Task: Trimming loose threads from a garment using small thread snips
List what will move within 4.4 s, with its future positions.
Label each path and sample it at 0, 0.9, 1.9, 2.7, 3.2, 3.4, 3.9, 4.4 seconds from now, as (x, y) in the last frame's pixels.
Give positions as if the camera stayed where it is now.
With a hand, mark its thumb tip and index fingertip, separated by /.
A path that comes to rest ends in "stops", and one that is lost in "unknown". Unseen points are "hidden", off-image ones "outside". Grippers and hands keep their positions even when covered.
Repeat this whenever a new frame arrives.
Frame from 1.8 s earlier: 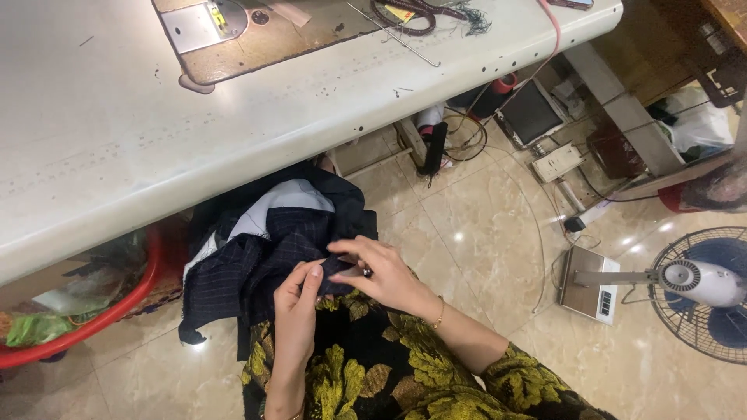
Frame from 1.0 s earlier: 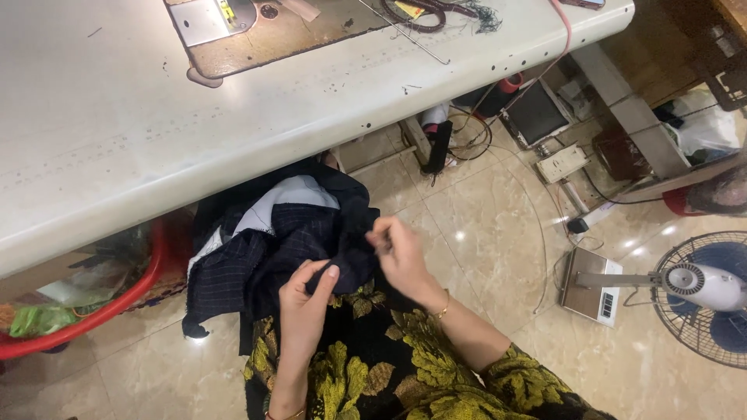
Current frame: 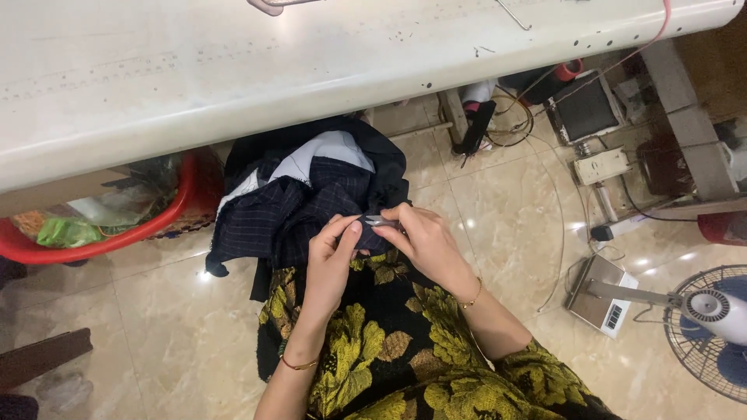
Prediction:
navy pinstriped garment: (313, 201) (327, 200) (328, 198) (313, 199) stops
small metal thread snips: (385, 222) (394, 235) (390, 270) (397, 215) (385, 231) stops
left hand: (359, 224)/(371, 214) (362, 234)/(366, 228) (363, 230)/(379, 261) (344, 210)/(352, 240) (336, 210)/(340, 235) stops
right hand: (378, 230)/(386, 219) (383, 232)/(380, 223) (372, 247)/(370, 244) (400, 219)/(379, 208) (374, 228)/(366, 192) stops

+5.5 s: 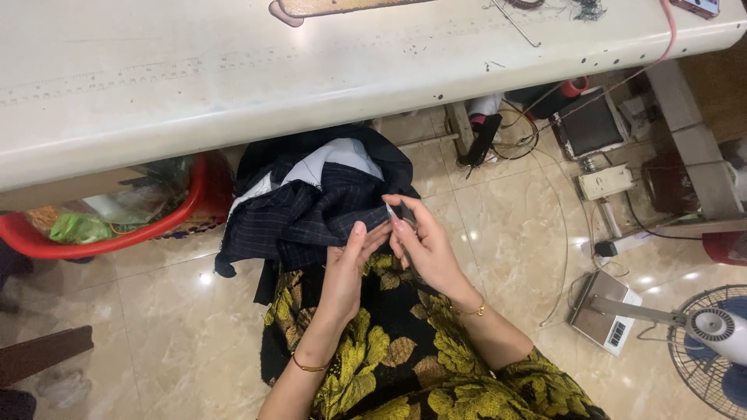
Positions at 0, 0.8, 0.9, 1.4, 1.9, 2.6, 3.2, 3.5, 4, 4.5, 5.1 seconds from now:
small metal thread snips: (403, 228) (402, 235) (402, 234) (408, 234) (405, 239) (405, 239) (403, 234) (406, 246) (404, 239) (417, 243) (419, 241)
left hand: (365, 221)/(383, 220) (365, 218)/(387, 220) (364, 221)/(384, 223) (369, 220)/(380, 212) (363, 217)/(375, 210) (361, 217)/(379, 215) (364, 219)/(377, 216) (364, 223)/(389, 222) (372, 224)/(376, 209) (373, 227)/(395, 212) (379, 231)/(396, 212)

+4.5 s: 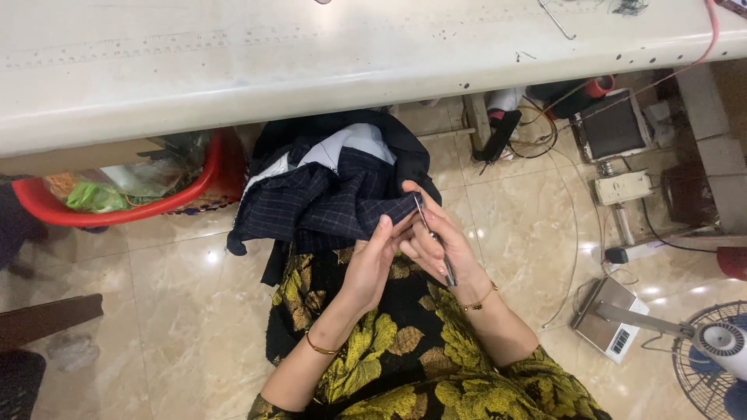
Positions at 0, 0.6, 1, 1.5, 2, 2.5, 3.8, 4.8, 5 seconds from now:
small metal thread snips: (433, 234) (436, 233) (430, 234) (439, 234) (451, 207) (429, 218) (430, 221) (409, 215) (408, 215)
left hand: (390, 216)/(412, 202) (396, 220)/(413, 203) (399, 221)/(402, 203) (393, 226)/(399, 202) (381, 218)/(397, 204) (384, 220)/(387, 200) (392, 225)/(395, 218) (371, 212)/(385, 209) (372, 212)/(385, 210)
right hand: (424, 212)/(402, 180) (425, 209)/(400, 190) (425, 209)/(407, 187) (430, 210)/(404, 196) (427, 205)/(416, 189) (406, 204)/(411, 210) (404, 209)/(404, 216) (401, 226)/(406, 215) (400, 226)/(406, 216)

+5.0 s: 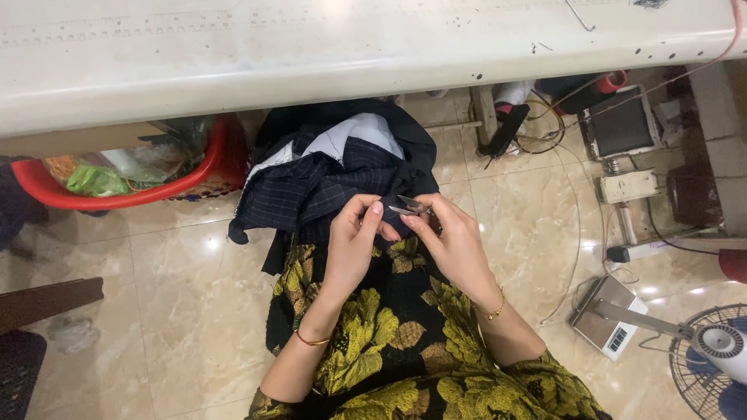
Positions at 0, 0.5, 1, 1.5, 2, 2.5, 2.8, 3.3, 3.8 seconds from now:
navy pinstriped garment: (342, 181) (341, 179) (342, 181) (342, 181) (343, 182) (344, 186) (341, 187) (333, 195) (337, 193)
small metal thread snips: (413, 209) (444, 203) (422, 222) (444, 208) (445, 210) (439, 244) (416, 230) (386, 241) (387, 239)
left hand: (376, 204)/(389, 202) (379, 206)/(391, 206) (385, 210)/(396, 210) (402, 218)/(405, 208) (404, 217)/(411, 217) (394, 227)/(401, 232) (386, 220)/(388, 213) unknown
right hand: (404, 220)/(411, 209) (431, 200)/(429, 185) (401, 213)/(400, 211) (432, 191)/(428, 199) (422, 200)/(419, 210) (424, 234)/(425, 249) (402, 231)/(392, 206) (371, 243)/(364, 236) (373, 243)/(367, 239)

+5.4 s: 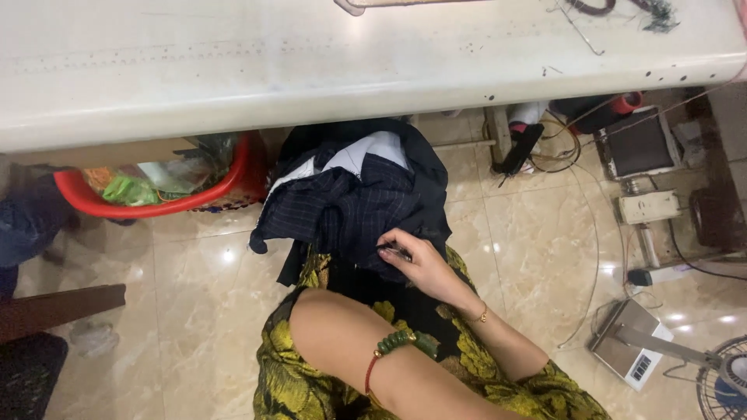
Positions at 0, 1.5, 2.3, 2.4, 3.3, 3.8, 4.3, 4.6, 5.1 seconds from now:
navy pinstriped garment: (353, 207) (354, 191) (353, 192) (353, 192) (354, 192) (354, 192) (354, 190) (359, 191) (363, 190)
small metal thread snips: (398, 252) (443, 222) (416, 225) (416, 225) (419, 222) (421, 222) (461, 221) (439, 224) (464, 213)
right hand: (382, 251)/(378, 246) (438, 218)/(420, 195) (406, 227)/(400, 182) (407, 227)/(400, 182) (408, 226)/(402, 183) (412, 224)/(405, 183) (453, 206)/(436, 187) (407, 219)/(409, 207) (449, 198)/(446, 203)

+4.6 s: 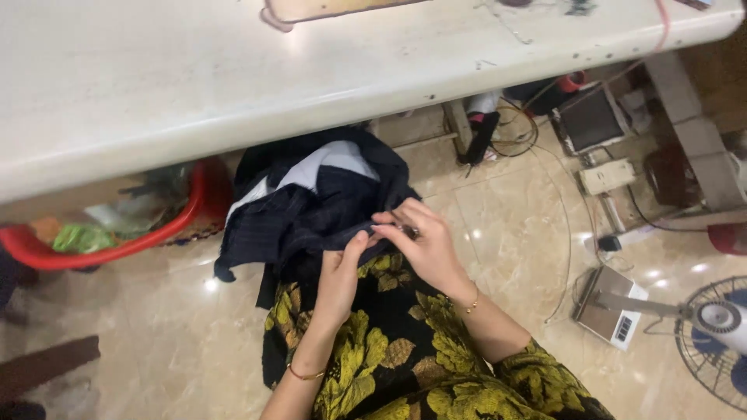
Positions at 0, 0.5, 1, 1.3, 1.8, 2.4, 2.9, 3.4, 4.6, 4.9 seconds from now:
small metal thread snips: (404, 230) (428, 214) (415, 233) (404, 241) (413, 225) (398, 220) (383, 221) (421, 216) (403, 241) (397, 252)
left hand: (366, 230)/(375, 221) (339, 225)/(362, 218) (354, 230)/(367, 226) (369, 230)/(376, 222) (352, 226)/(369, 235) (344, 220)/(369, 230) (351, 224)/(366, 219) (351, 224)/(367, 220) (377, 237)/(365, 213) (378, 238)/(381, 225)
right hand: (372, 229)/(372, 217) (412, 202)/(409, 207) (380, 233)/(382, 205) (375, 227)/(373, 223) (397, 224)/(395, 234) (390, 230)/(391, 210) (380, 232)/(385, 220) (410, 208)/(395, 210) (406, 234)/(383, 224) (405, 241)/(383, 228)

